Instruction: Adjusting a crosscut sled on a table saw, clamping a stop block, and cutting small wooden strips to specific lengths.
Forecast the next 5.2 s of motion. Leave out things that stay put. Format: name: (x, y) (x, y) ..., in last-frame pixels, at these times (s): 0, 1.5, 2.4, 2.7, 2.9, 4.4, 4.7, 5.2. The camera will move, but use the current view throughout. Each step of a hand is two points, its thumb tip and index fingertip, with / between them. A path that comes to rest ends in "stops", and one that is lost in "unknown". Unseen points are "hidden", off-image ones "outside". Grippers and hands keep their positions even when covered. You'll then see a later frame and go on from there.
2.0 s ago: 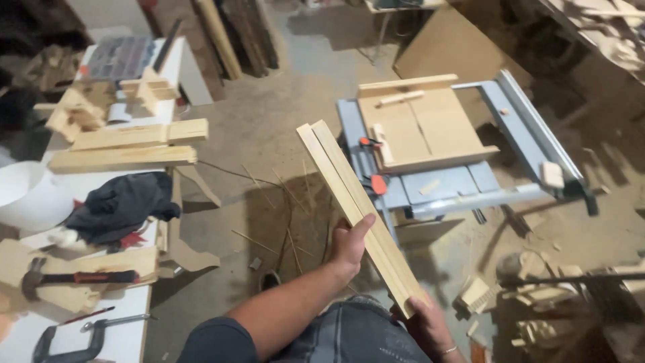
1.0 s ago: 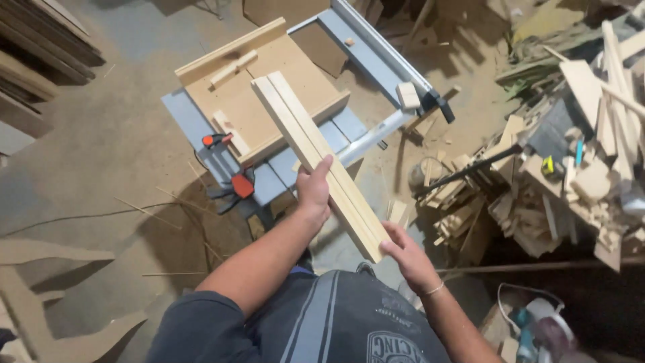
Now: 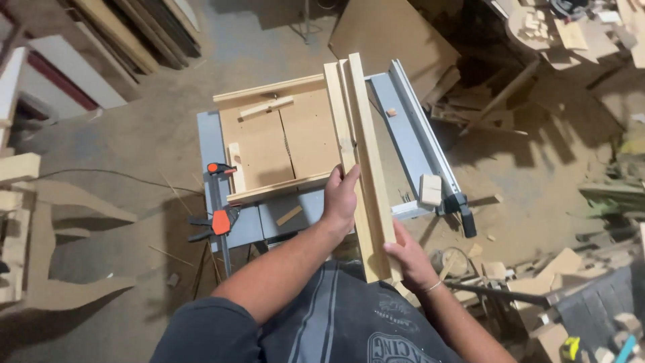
bundle of long pine strips: (360, 166) (380, 168) (315, 150) (254, 156) (207, 163) (276, 137) (309, 145) (317, 154)
long pine strip: hidden hidden hidden (311, 134) (317, 145) (317, 150) stops
left hand: (358, 166)/(353, 161) (377, 170)/(379, 160) (323, 142)/(312, 138) (256, 137)/(252, 149) (213, 152)/(211, 162) (289, 139)/(281, 133) (329, 147)/(320, 133) (323, 162)/(311, 149)
right hand: (382, 242)/(384, 212) (418, 257)/(396, 216) (354, 205)/(353, 177) (351, 176)/(356, 151) (360, 172)/(365, 151) (354, 143)/(349, 141) (381, 115)/(375, 116) (375, 119)/(374, 126)

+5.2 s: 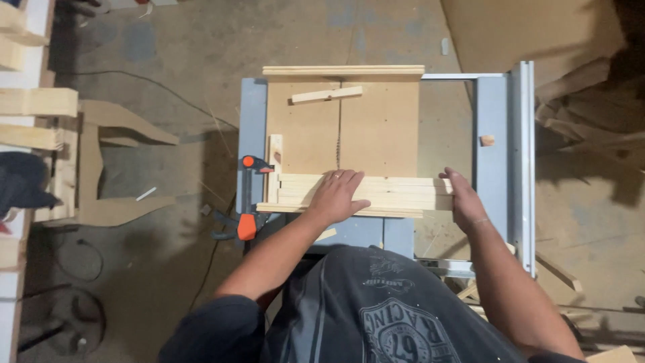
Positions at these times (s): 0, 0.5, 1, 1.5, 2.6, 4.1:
bundle of long pine strips: (365, 188) (363, 193) (362, 188) (360, 192) (360, 189) (342, 184)
long pine strip: (365, 201) (360, 206) (358, 202) (354, 208) (360, 204) (323, 190)
left hand: (368, 204)/(360, 176) (328, 217)/(324, 183) (324, 215)/(325, 191) (327, 214)/(327, 195) (334, 219)/(333, 176) (308, 191)/(313, 173)
right hand: (454, 172)/(449, 170) (463, 175)/(451, 175) (477, 186)/(454, 177) (458, 195)/(444, 202) (477, 191)/(455, 189) (358, 218)/(352, 175)

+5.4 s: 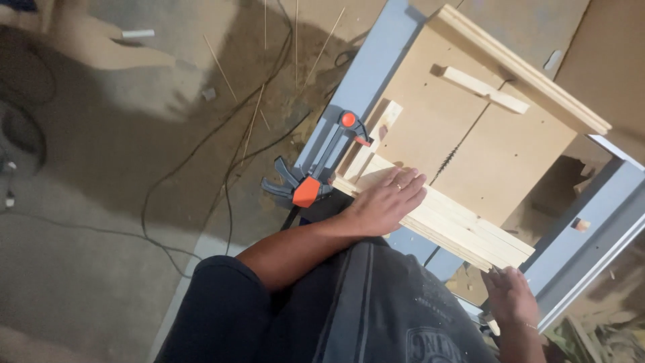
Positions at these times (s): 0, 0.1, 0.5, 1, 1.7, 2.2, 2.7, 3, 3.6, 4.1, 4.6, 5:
bundle of long pine strips: (445, 211) (447, 213) (452, 209) (451, 209) (451, 213) (451, 215) (448, 213) (454, 211) (466, 205) (461, 209) (450, 214) (448, 208)
long pine strip: (437, 226) (438, 227) (456, 227) (449, 229) (442, 228) (443, 229) (439, 225) (445, 224) (457, 218) (451, 222) (441, 227) (437, 222)
left hand: (400, 211)/(424, 188) (398, 225)/(423, 192) (409, 236)/(420, 202) (426, 244)/(431, 213) (432, 243)/(440, 192) (413, 234)/(439, 192) (391, 211)/(419, 170) (397, 205)/(424, 169) (424, 210)/(427, 175) (414, 213)/(415, 182) (400, 222)/(413, 197) (367, 246)/(374, 229)
right hand: (486, 272)/(495, 284) (496, 273)/(499, 282) (544, 281)/(537, 281) (538, 267)/(528, 281) (533, 260)/(520, 264) (523, 253)/(518, 258) (434, 248)/(456, 199) (438, 243)/(460, 198) (445, 231)/(463, 194) (442, 236)/(462, 196) (435, 247)/(457, 205) (515, 273)/(554, 265)

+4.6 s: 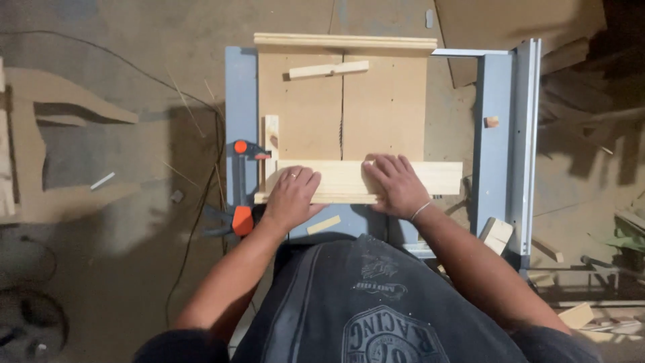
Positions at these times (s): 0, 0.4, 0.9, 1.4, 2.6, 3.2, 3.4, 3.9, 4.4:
bundle of long pine strips: (368, 175) (369, 172) (369, 172) (373, 176) (377, 176) (377, 176) (378, 177) (383, 178) (388, 177)
long pine strip: (367, 190) (368, 188) (368, 188) (373, 191) (377, 191) (377, 191) (378, 192) (383, 192) (389, 192)
short notched wooden strip: (329, 70) (329, 70) (329, 70) (331, 72) (261, 138) (274, 151) (287, 152) (288, 165) (289, 161)
left hand: (325, 202)/(319, 176) (325, 241)/(322, 223) (345, 222)/(340, 213) (327, 106)/(319, 85) (272, 159)/(262, 160) (291, 169)/(277, 171) (288, 169)/(278, 176) (292, 149)/(293, 125) (303, 153)/(299, 122)
right hand: (370, 207)/(363, 164) (447, 192)/(470, 167) (534, 212)/(599, 204) (450, 203)/(447, 162) (449, 201)/(436, 156) (447, 201)/(439, 162) (446, 200)/(441, 164) (456, 203)/(455, 157) (474, 158)/(478, 158)

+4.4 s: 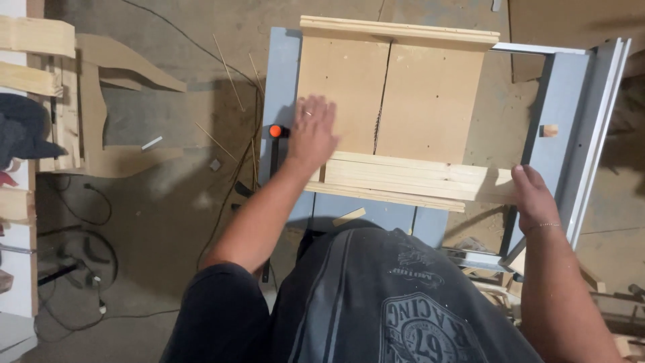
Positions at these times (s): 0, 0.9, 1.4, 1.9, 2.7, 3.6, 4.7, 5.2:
long pine strip: (417, 191) (419, 195) (416, 192) (416, 192) (419, 194) (434, 195) (430, 208) (430, 208)
left hand: (335, 141)/(334, 109) (365, 201)/(365, 153) (356, 190)/(364, 156) (360, 185)/(365, 162) (359, 190)/(366, 164) (367, 213)/(356, 219) unknown
right hand: (518, 166)/(524, 167) (523, 171)/(500, 181) (517, 185)/(514, 187) (526, 193)/(523, 190) (492, 210)/(491, 214) (507, 203)/(519, 206) unknown

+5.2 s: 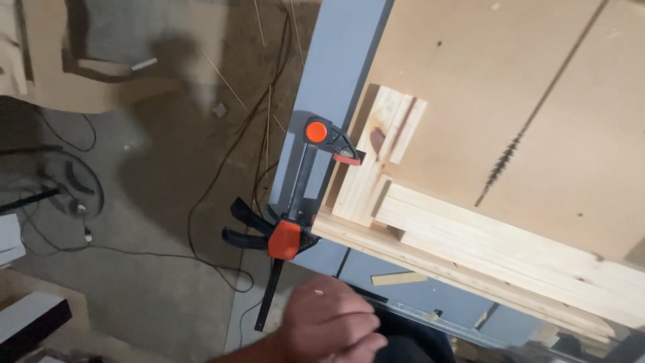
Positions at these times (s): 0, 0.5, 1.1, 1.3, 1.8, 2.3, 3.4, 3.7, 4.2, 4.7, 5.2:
bundle of long pine strips: (534, 257) (534, 257) (533, 247) (534, 244) (503, 219) stops
long pine strip: (539, 286) (552, 296) (576, 312) (578, 313) (546, 303) (546, 303) (546, 303) (546, 303) (546, 303) (539, 285) (547, 293)
short notched wooden strip: (391, 162) (386, 162) (378, 152) (384, 154) (275, 215) (175, 286) (286, 244) (333, 200) (375, 156) (378, 144) (372, 154)
left hand: (378, 326)/(369, 327) (405, 169)/(415, 127) (411, 107)/(423, 99) (447, 104)/(418, 104) (255, 163)/(174, 208) (67, 286)/(58, 322) (221, 225)/(163, 272) (341, 155)/(282, 178) (447, 95)/(390, 104) (449, 101)/(401, 105) (394, 122)/(421, 105)

